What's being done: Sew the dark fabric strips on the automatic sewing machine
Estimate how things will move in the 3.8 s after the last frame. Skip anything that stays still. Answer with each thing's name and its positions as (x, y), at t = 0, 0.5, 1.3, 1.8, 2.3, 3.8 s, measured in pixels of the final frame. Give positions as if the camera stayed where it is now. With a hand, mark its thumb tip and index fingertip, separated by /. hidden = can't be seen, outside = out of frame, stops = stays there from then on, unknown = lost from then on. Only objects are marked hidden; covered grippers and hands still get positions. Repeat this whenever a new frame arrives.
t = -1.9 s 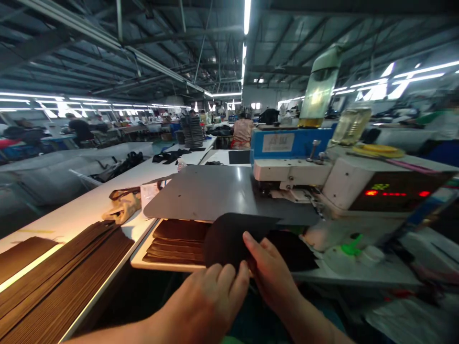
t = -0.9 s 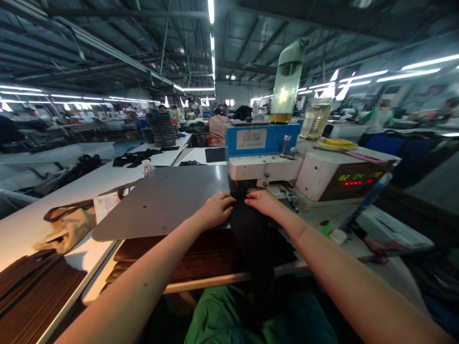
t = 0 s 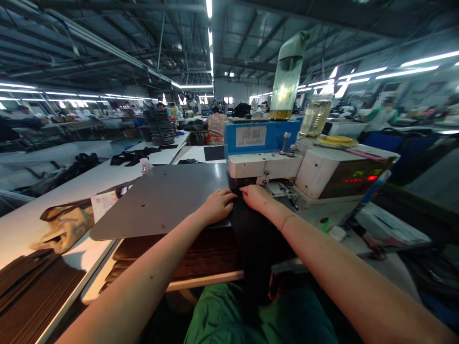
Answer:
dark fabric strip: (255, 239) (254, 237) (251, 226) (248, 218) (243, 211) (215, 170)
left hand: (232, 203)/(238, 197) (236, 202)/(237, 195) (236, 202)/(237, 195) (235, 202)/(238, 195) (236, 202)/(238, 196) (221, 184)/(226, 183)

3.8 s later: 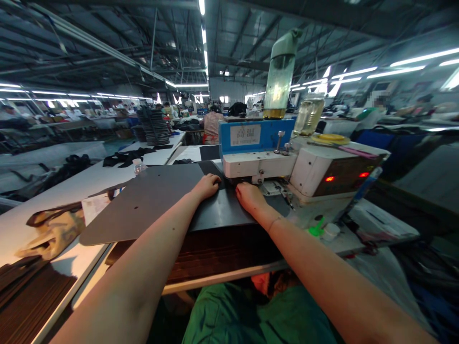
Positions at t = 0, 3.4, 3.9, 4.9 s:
dark fabric strip: hidden (147, 255) (260, 246) (249, 237)
left hand: (216, 185)/(221, 183) outside/(153, 320) (256, 280)/(266, 262) (226, 208)/(230, 198)
right hand: (237, 190)/(237, 193) (127, 335)/(118, 298) (240, 207)/(235, 209) (236, 194)/(234, 193)

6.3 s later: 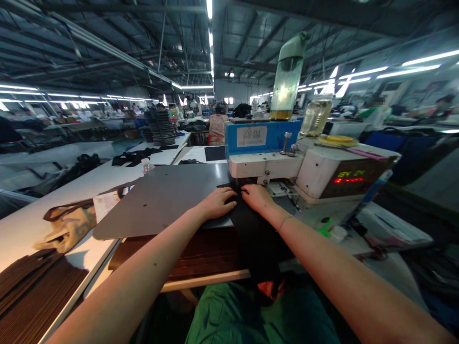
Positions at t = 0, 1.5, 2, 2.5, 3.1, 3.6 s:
dark fabric strip: (255, 232) (245, 214) (242, 207) (230, 185) (219, 171) (217, 185)
left hand: (236, 203)/(239, 196) (237, 203)/(238, 195) (237, 203)/(239, 195) (239, 204)/(239, 195) (226, 189)/(230, 186) (221, 213)/(216, 206)
right hand: (243, 192)/(240, 191) (243, 191)/(242, 191) (243, 191)/(242, 192) (244, 191)/(242, 192) (243, 190)/(243, 193) (256, 211)/(250, 211)

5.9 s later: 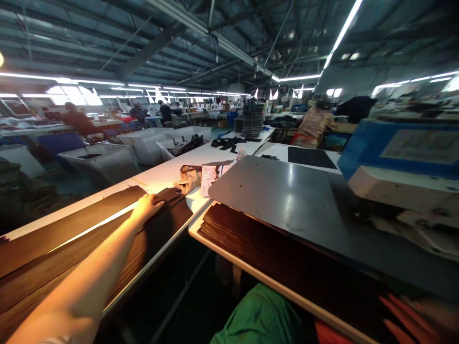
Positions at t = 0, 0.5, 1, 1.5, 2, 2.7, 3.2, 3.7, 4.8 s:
dark fabric strip: hidden hidden (314, 267) (379, 301) (371, 295) (371, 297) (371, 296) (367, 285) (361, 261)

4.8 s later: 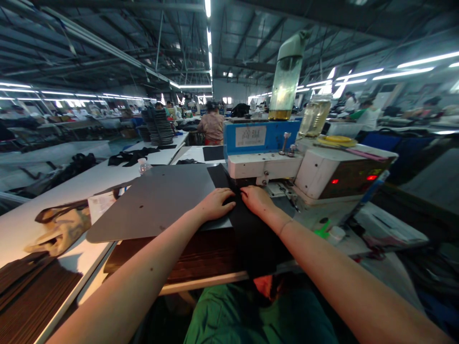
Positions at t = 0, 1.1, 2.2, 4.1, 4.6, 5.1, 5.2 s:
dark fabric strip: (248, 224) (239, 202) (214, 170) (217, 252) hidden hidden hidden

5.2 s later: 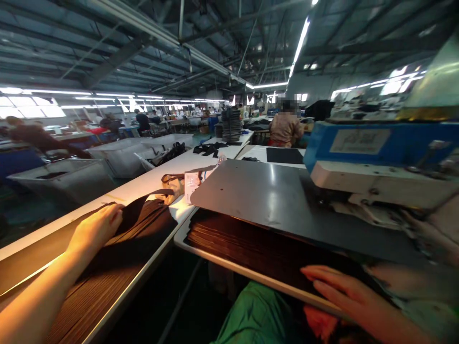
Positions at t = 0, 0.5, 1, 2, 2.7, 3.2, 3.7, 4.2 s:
dark fabric strip: (123, 218) (293, 249) (347, 273) (342, 269) (334, 264) (331, 261) (333, 255) (330, 248)
left hand: (123, 212)/(127, 210) (288, 304)/(318, 278) (329, 227)/(331, 220) (321, 221)/(319, 209) (318, 216)/(318, 206) stops
right hand: (316, 286)/(302, 275) (321, 253)/(295, 250) (345, 234)/(333, 232) (325, 208)/(321, 207) (329, 205)/(317, 201) (325, 202)/(319, 200) stops

